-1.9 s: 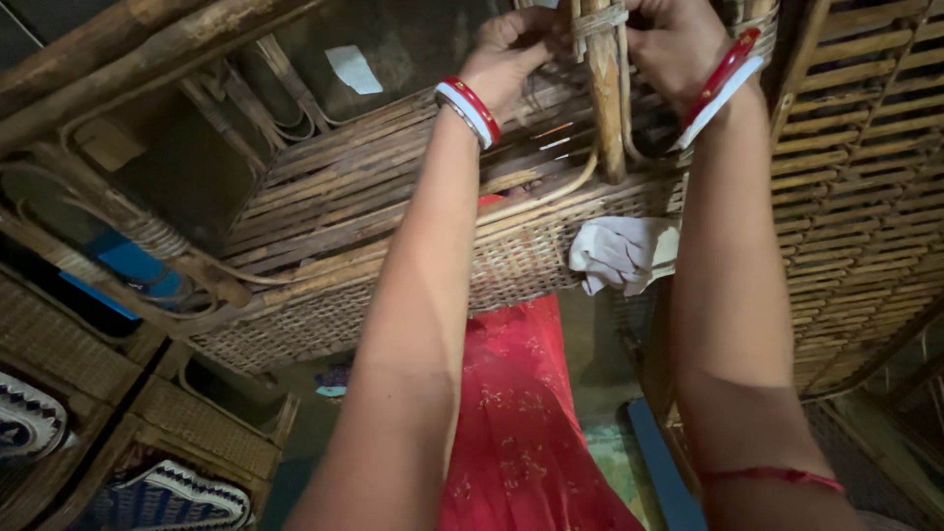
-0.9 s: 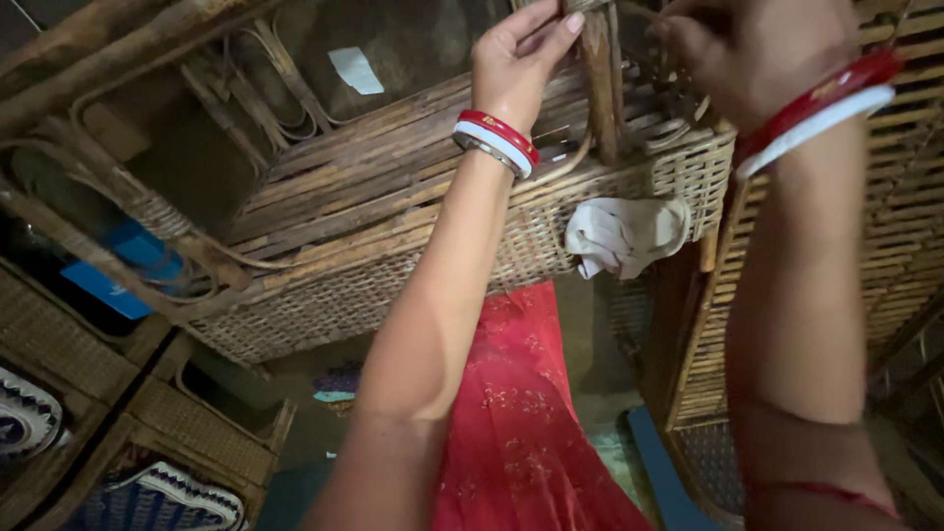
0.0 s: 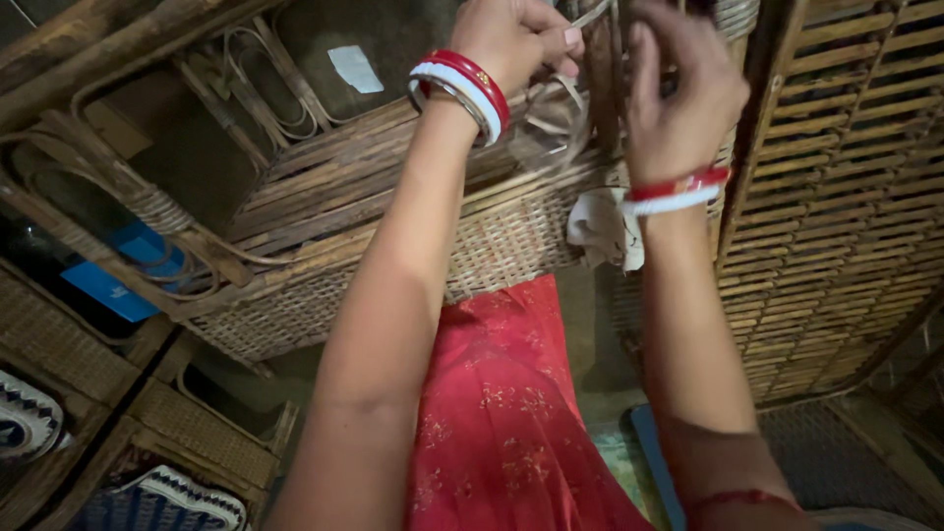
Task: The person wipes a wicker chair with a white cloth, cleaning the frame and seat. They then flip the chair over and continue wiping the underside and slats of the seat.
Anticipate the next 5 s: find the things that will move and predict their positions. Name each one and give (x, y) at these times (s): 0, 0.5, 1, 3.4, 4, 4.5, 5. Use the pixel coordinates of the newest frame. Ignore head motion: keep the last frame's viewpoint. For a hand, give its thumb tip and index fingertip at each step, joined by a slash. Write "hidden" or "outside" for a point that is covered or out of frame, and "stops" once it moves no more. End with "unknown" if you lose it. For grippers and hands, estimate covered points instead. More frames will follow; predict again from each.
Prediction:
thin cane binding strip: (568, 66) (540, 89) (524, 88) hidden hidden (650, 34) (565, 33)
left hand: (572, 34)/(570, 43) (567, 19)/(572, 28) (548, 27)/(551, 32) (559, 17)/(561, 3) (558, 13)/(558, 13) (556, 9)/outside outside/(536, 13)
right hand: (636, 41)/(632, 22) outside/(615, 21) (610, 10)/(607, 10) unknown

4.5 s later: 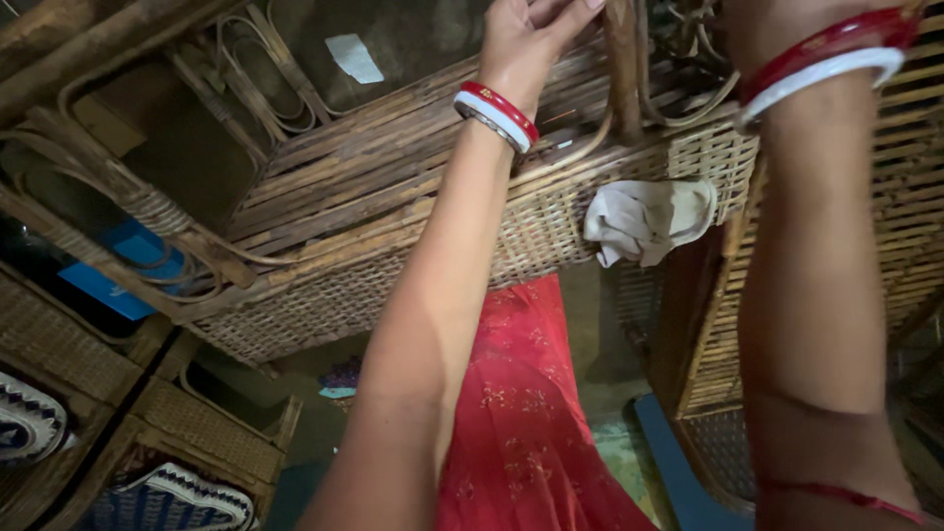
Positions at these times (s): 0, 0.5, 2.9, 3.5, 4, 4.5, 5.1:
thin cane binding strip: (696, 32) (603, 28) hidden hidden hidden (607, 73) (616, 52)
left hand: outside outside/(571, 5) (565, 17)/outside (567, 13)/outside (570, 14)/outside (620, 18)/(601, 45) (608, 27)/(602, 44)
right hand: outside/(745, 0) (607, 68)/(617, 56) unknown

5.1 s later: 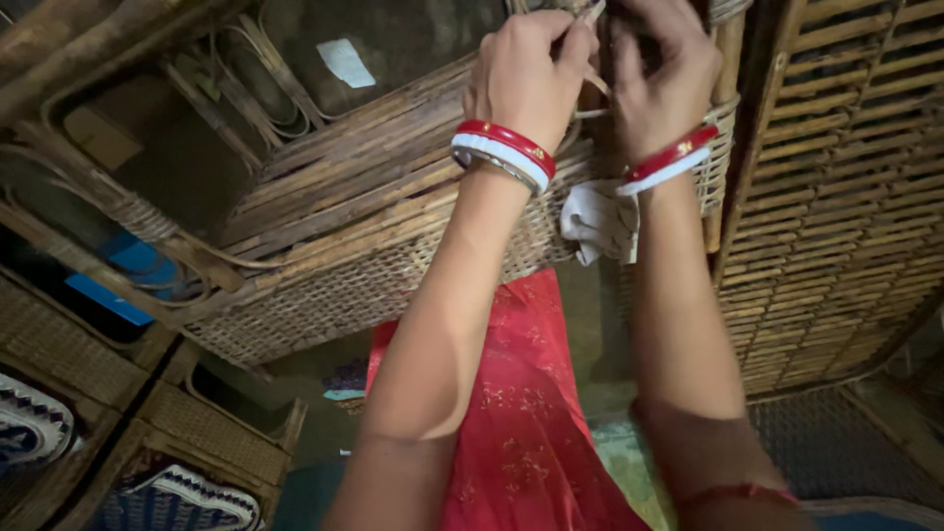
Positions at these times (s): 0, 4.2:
thin cane binding strip: (593, 44) (616, 7)
left hand: (583, 19)/(579, 38) (535, 54)/(546, 41)
right hand: (632, 29)/outside (650, 12)/outside

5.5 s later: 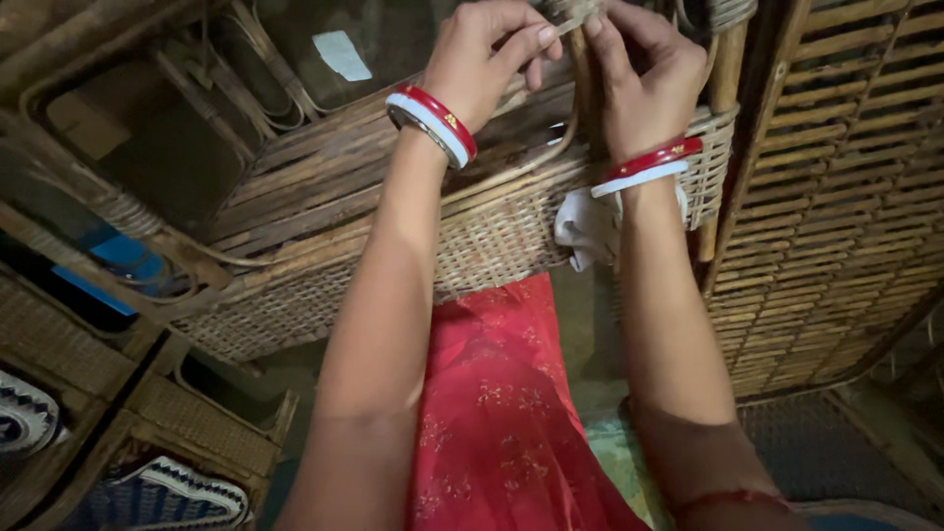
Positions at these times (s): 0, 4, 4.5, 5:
thin cane binding strip: (561, 30) hidden (691, 27) (529, 69)
left hand: (549, 31)/(547, 52) (548, 24)/(550, 4) (560, 22)/(566, 1) (504, 64)/(520, 67)

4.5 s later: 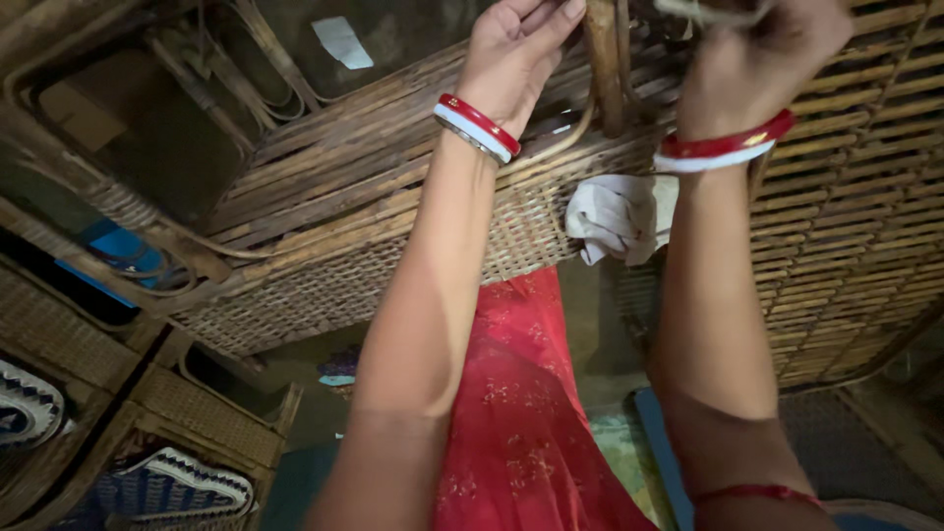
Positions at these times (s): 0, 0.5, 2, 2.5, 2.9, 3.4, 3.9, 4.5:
thin cane binding strip: (705, 13) (535, 60) hidden hidden hidden (593, 31) (590, 29) (582, 22)
left hand: (568, 9)/outside (510, 55)/(526, 57) (576, 24)/(583, 8) (551, 12)/(572, 15) (548, 4)/(574, 1) (592, 24)/(568, 28) (575, 34)/(566, 39) (568, 21)/(561, 33)
right hand: outside/(728, 11) (521, 89)/(527, 90) (646, 2)/(647, 10) unknown

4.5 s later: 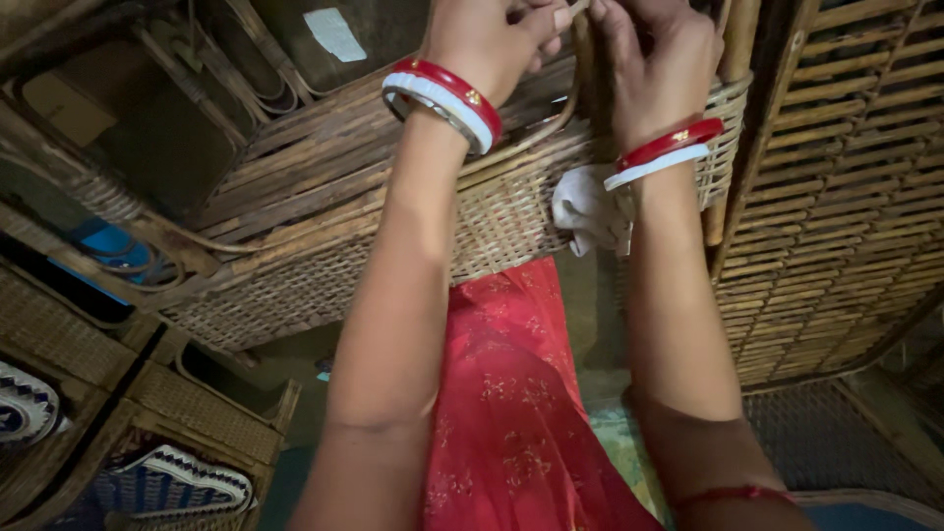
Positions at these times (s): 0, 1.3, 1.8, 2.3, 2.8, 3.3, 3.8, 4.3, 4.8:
thin cane binding strip: (575, 10) hidden hidden (567, 8) outside outside outside hidden hidden
left hand: (561, 10)/(555, 23) (551, 8)/outside (542, 5)/outside (545, 10)/outside outside (518, 1)/outside outside outside outside

